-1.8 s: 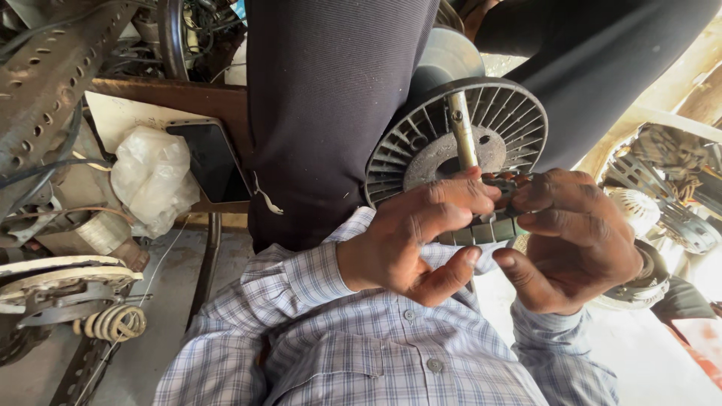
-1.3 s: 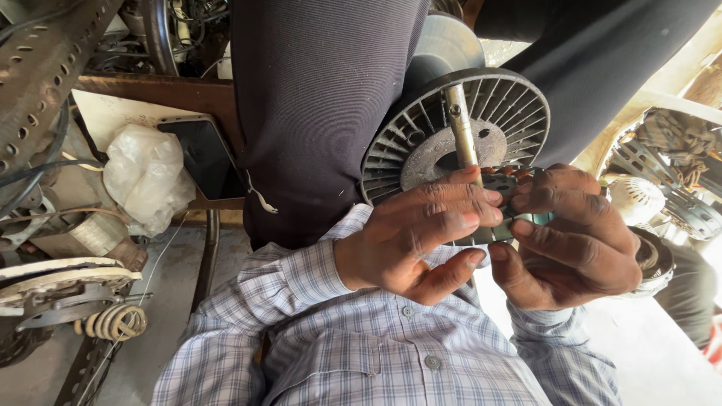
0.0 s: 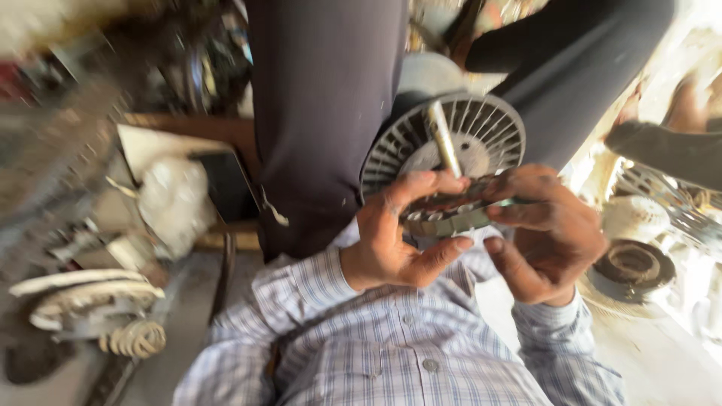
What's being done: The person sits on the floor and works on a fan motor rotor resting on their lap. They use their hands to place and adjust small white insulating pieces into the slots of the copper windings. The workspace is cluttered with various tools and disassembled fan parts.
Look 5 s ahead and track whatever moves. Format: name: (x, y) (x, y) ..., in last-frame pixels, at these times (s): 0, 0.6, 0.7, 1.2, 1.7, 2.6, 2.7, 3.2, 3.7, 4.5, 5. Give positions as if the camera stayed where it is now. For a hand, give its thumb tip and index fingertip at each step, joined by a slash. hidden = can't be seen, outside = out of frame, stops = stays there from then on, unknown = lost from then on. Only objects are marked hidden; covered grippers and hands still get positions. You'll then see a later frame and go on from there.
small white insulating piece: hidden outside outside (477, 102) (452, 308) (440, 306) (440, 302) (430, 298) (450, 307) (449, 304) (446, 312)
left hand: (464, 243)/(429, 178) (469, 235)/(459, 182) (469, 238)/(460, 190) (434, 251)/(408, 221) (434, 298)/(438, 290) (447, 325)/(437, 314) (445, 322)/(437, 310) (428, 303)/(430, 292) (455, 325)/(453, 314) (452, 323)/(445, 326) (445, 323)/(440, 314)
right hand: (486, 235)/(495, 214) outside outside outside (463, 322)/(477, 334) (440, 306)/(435, 294) (440, 302)/(435, 292) (511, 282)/(550, 264) (448, 306)/(446, 297) (444, 295)/(449, 292) (445, 315)/(447, 314)

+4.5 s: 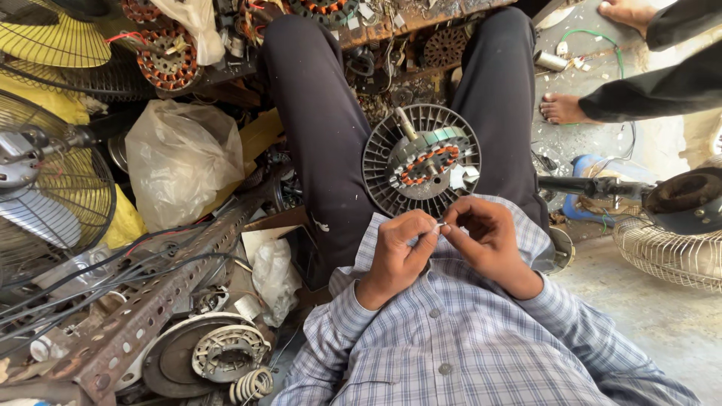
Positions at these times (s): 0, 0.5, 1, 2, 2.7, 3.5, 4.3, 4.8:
small white insulating piece: (440, 226) (438, 230) (441, 233) hidden (425, 215) (433, 233) (430, 173) (416, 162)
left hand: (438, 230)/(433, 234) (436, 235)/(431, 231) (442, 241)/(438, 236) (432, 228)/(433, 226) (433, 214)/(434, 203) (424, 239)/(421, 236) (392, 164)/(395, 147) (408, 160)/(410, 137)
right hand: (444, 229)/(448, 226) (444, 238)/(445, 236) (450, 237)/(446, 230) (447, 228)/(446, 230) (435, 219)/(437, 217) (445, 240)/(441, 243) (429, 178)/(444, 167) (422, 172)/(439, 155)

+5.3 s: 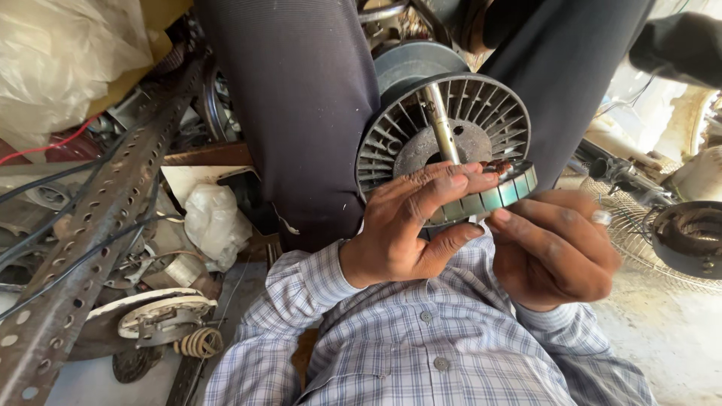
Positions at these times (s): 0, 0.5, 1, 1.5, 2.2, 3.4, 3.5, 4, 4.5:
green fan stator with copper windings and shaft: (468, 195) (463, 194) (462, 188) (466, 192) (473, 197) (466, 199) (467, 197) (463, 204) (460, 213)
small white insulating piece: (476, 220) (472, 210) (469, 201) (475, 205) hidden hidden hidden hidden hidden
left hand: (486, 235)/(466, 178) (470, 240)/(434, 190) (464, 224)/(420, 177) (474, 235)/(429, 196) (468, 237)/(441, 176) (477, 260)/(457, 179) (484, 258)/(463, 178) (455, 242)/(441, 182) (404, 229)/(403, 170)
right hand: (481, 211)/(503, 210) (477, 236)/(516, 213) (468, 221)/(506, 206) (484, 236)/(517, 207) (484, 222)/(519, 206) (475, 227)/(509, 206) (477, 223)/(509, 203) (564, 224)/(533, 185) outside

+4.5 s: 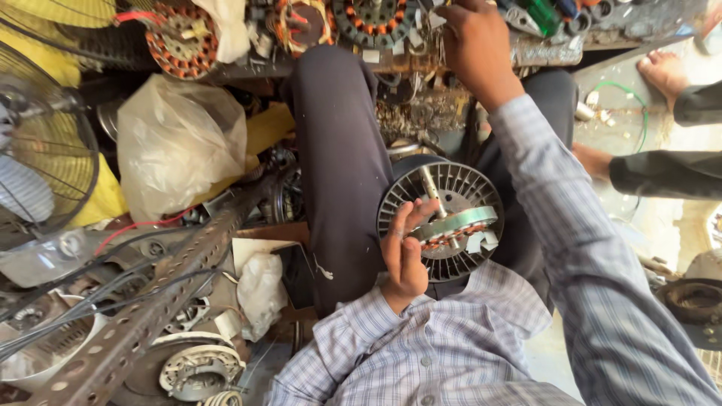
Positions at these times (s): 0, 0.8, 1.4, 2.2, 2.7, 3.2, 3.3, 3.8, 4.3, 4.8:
green fan stator with copper windings and shaft: (451, 227) (463, 251) stops
small white insulating piece: (437, 18) (483, 25) (468, 316) (458, 322) (454, 316) (456, 309) (457, 307) (460, 300) (461, 315) (466, 339)
left hand: (410, 238)/(409, 197) (387, 291)/(384, 280) (469, 328)/(464, 320) (459, 336)/(450, 331) (452, 324)/(448, 328) (450, 318)/(445, 313) (446, 316)/(440, 306) (443, 307)/(435, 297) (450, 321)/(442, 313) (461, 341)/(454, 341)
right hand: (452, 30)/(442, 15) (498, 24)/(505, 17) (473, 320)/(473, 313) (462, 320)/(469, 318) (460, 309)/(464, 316) (468, 314)/(475, 316) (462, 308)/(473, 313) (473, 313)/(482, 303) (471, 320)/(482, 308) (467, 333)/(472, 331)

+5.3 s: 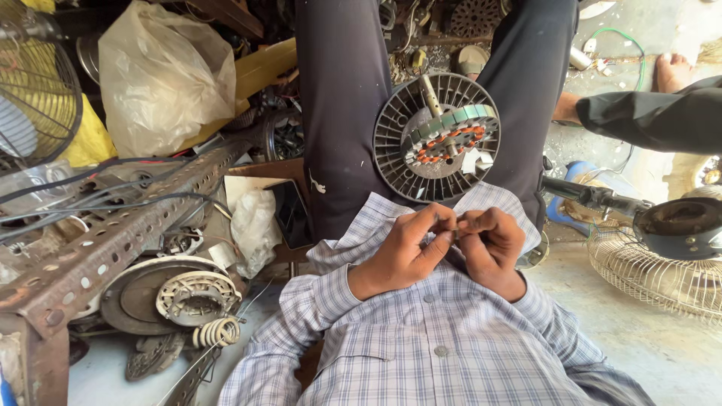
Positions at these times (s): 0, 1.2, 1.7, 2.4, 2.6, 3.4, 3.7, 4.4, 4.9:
green fan stator with copper windings and shaft: (449, 135) (449, 135) (453, 120) (454, 120) (455, 118) (445, 117) (444, 120) (448, 111) (451, 117)
small white insulating piece: (458, 227) (452, 197) (473, 131) (459, 121) (459, 121) (453, 109) (452, 116) hidden hidden
left hand: (454, 236)/(453, 229) (453, 204)/(440, 210) (452, 113)/(457, 79) (457, 123)/(430, 94) (457, 121)/(430, 104) (456, 132)/(411, 83) (460, 127)/(431, 104) (445, 122)/(424, 74) (446, 119)/(432, 72)
right hand: (463, 227)/(465, 230) (454, 209)/(457, 201) (466, 137)/(485, 133) (470, 126)/(475, 115) (469, 123)/(476, 117) (458, 130)/(478, 108) (461, 134)/(477, 111) (455, 122)/(475, 97) (448, 138)/(465, 139)

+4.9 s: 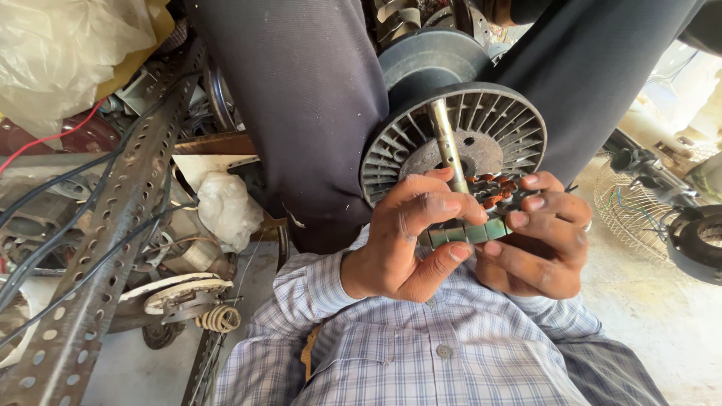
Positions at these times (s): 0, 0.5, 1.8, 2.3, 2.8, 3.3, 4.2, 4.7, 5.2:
green fan stator with copper windings and shaft: (472, 210) (464, 215) (458, 207) (462, 210) (465, 206) (464, 208) (491, 221) (461, 213) (474, 219)
small white insulating piece: hidden hidden hidden hidden hidden hidden hidden (648, 145) (541, 212)
left hand: (469, 248)/(457, 202) (465, 253)/(464, 206) (466, 237)/(424, 251) (476, 240)/(464, 222) (459, 226)/(466, 214) (458, 236)/(463, 197) (455, 239)/(462, 206) (420, 212)/(432, 185) (455, 209)/(423, 165)
right hand: (465, 242)/(489, 251) (461, 253)/(480, 258) (474, 240)/(506, 231) (477, 237)/(488, 208) (476, 223)/(488, 194) outside outside (658, 155)/(649, 150) (546, 218)/(549, 205)

